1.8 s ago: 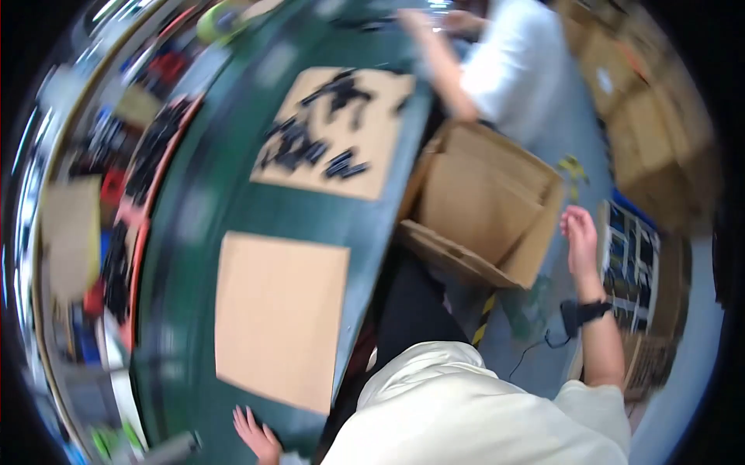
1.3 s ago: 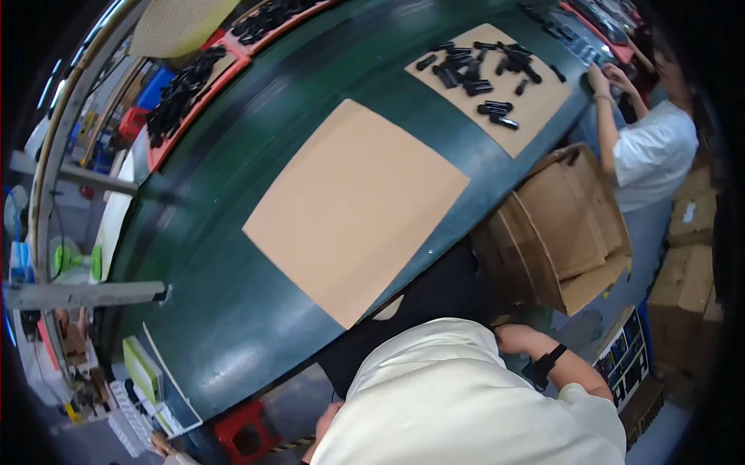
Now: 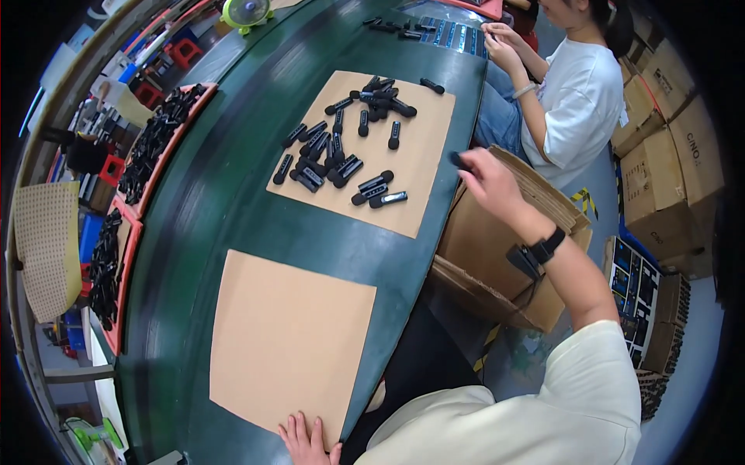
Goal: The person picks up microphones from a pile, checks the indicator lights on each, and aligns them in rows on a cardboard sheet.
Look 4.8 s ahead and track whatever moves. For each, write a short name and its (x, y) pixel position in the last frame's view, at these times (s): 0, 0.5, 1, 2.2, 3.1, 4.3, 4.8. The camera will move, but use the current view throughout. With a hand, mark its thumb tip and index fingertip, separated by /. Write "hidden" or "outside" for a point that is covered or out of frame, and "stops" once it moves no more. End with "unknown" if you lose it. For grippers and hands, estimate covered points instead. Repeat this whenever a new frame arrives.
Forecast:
black clip-on microphone: (460, 162) (381, 152) stops
black clip-on microphone: (389, 199) (389, 199) (389, 199) (389, 199) (389, 199) (238, 407) (244, 401)
left hand: (340, 445)/(315, 421) (330, 439)/(309, 418) (323, 433)/(303, 413) (326, 434)/(305, 415) (323, 439)/(307, 419) (270, 439)/(244, 423) (265, 404)/(246, 398)
right hand: (463, 175)/(463, 160) (406, 167)/(400, 148) (390, 325)/(377, 307) (397, 328)/(387, 300) (412, 304)/(398, 283) (259, 399)/(242, 392) (269, 398)/(252, 390)

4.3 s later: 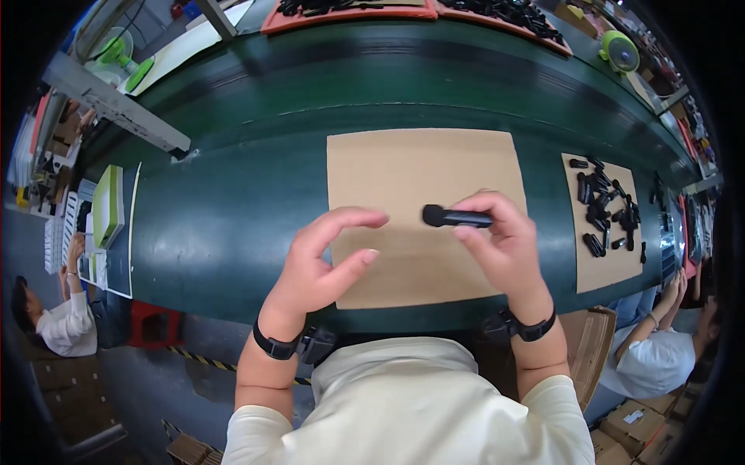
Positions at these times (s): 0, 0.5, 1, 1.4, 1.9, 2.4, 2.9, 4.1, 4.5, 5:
black clip-on microphone: (456, 216) (412, 214) (403, 217) (397, 221) (397, 222) (406, 229) (405, 226) (403, 217) (359, 148) (354, 149)
left hand: (385, 264)/(386, 221) (397, 231)/(398, 206) (394, 233)/(389, 210) (394, 234)/(391, 211) (397, 233)/(394, 214) (404, 241)/(402, 224) (403, 247)/(399, 233) (372, 231)/(359, 185) (380, 233)/(364, 183) (381, 234)/(365, 184)
right hand: (453, 232)/(456, 210) (412, 232)/(412, 210) (415, 237)/(415, 207) (410, 235)/(411, 211) (409, 240)/(411, 210) (411, 237)/(408, 211) (410, 236)/(407, 212) (413, 205)/(410, 196) (365, 141)/(364, 127) (353, 139)/(358, 134)

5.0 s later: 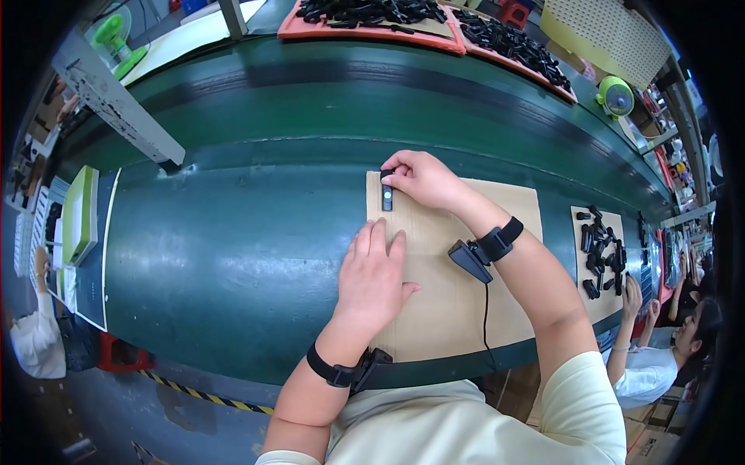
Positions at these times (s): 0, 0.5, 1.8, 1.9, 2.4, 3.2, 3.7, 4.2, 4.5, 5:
black clip-on microphone: (588, 288) (588, 288) (528, 251) (502, 251) (428, 262) (412, 233) (449, 278) (455, 283) (456, 285) (452, 289)
black clip-on microphone: (594, 288) (594, 288) (535, 250) (513, 249) (473, 255) (530, 293) (489, 231) (457, 268) (460, 272) (454, 275)
left hand: (413, 286)/(401, 233) (405, 288)/(400, 237) (402, 267)/(406, 251) (400, 270)/(402, 251) (389, 251)/(393, 242) (392, 236)/(394, 227) (435, 286)/(429, 252) (445, 297)/(437, 249) (443, 299)/(441, 256) (445, 291)/(441, 258)
right hand: (386, 180)/(388, 173) (426, 193)/(424, 180) (508, 267)/(508, 242) (477, 270)/(475, 241) (438, 261)/(433, 239) (520, 282)/(514, 264) (499, 237)/(484, 224) (472, 276)/(457, 262) (454, 298)/(458, 265) (449, 298)/(455, 270)

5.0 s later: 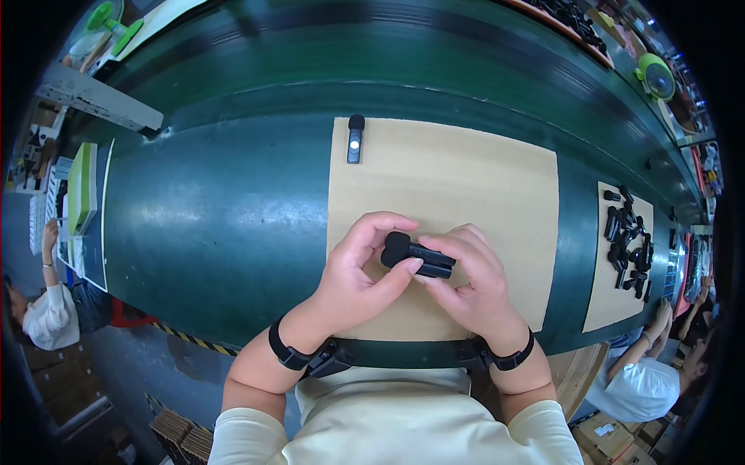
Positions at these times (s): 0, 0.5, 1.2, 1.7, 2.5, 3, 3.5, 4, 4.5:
black clip-on microphone: (417, 265) (410, 268) (390, 235) (417, 261) (385, 178) (377, 144) stops
black clip-on microphone: (419, 249) (413, 254) (421, 255) (437, 260) (427, 235) (423, 235) (425, 233) (422, 165) (405, 148)
left hand: (413, 266)/(411, 223) (408, 255)/(406, 217) (397, 249)/(395, 214) (410, 266)/(419, 239) (378, 197)/(384, 182) (369, 183)/(376, 172) (371, 226)/(376, 209) (374, 262)/(379, 222) (377, 263)/(383, 221)
right hand: (421, 273)/(425, 240) (417, 277)/(419, 244) (422, 270)/(435, 237) (431, 267)/(436, 241) (428, 235)/(432, 212) (424, 237)/(428, 215) (425, 236)/(430, 214) (429, 180)/(434, 163) (416, 177)/(413, 165)

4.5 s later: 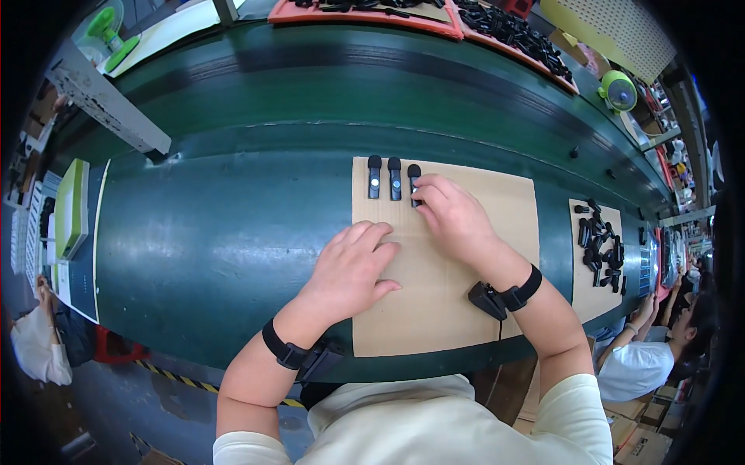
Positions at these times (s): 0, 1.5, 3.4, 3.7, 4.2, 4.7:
black clip-on microphone: (574, 152) (574, 152) (574, 152) (574, 152) (574, 152) (512, 129)
left hand: (393, 287)/(398, 249) (285, 433)/(270, 426) outside unknown
right hand: (422, 210)/(421, 200) (372, 269)/(363, 284) (551, 304)/(547, 301) (565, 347)/(561, 345) (583, 339)/(582, 337) (510, 149)/(502, 129)

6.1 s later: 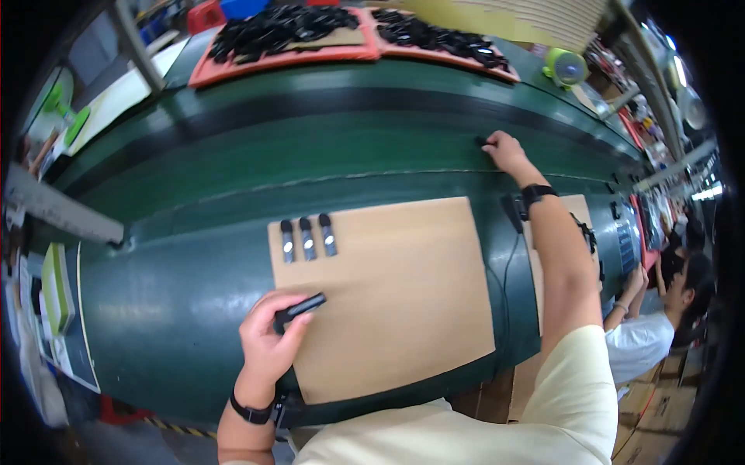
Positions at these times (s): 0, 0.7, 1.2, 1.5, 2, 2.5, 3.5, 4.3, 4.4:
black clip-on microphone: (300, 308) (292, 333) (315, 316) (320, 318) (317, 327) (317, 329) (335, 335) (319, 316) (318, 317)
black clip-on microphone: (485, 142) (370, 307) (382, 309) (383, 312) (384, 314) (384, 315) (361, 331) (343, 253) (338, 250)
left hand: (304, 311)/(297, 297) (324, 326)/(317, 306) (333, 337)/(328, 314) (331, 337)/(324, 315) (332, 339)/(328, 319) (333, 339)/(329, 322) (342, 340)/(347, 324) (346, 318)/(339, 299) (346, 318)/(339, 299)
right hand: (481, 147)/(484, 136) (383, 310)/(383, 289) (380, 325)/(385, 302) (382, 326)/(384, 306) (384, 324)/(388, 305) (384, 325)/(387, 306) (371, 332)/(361, 315) (376, 256)/(369, 240) (372, 255)/(364, 243)

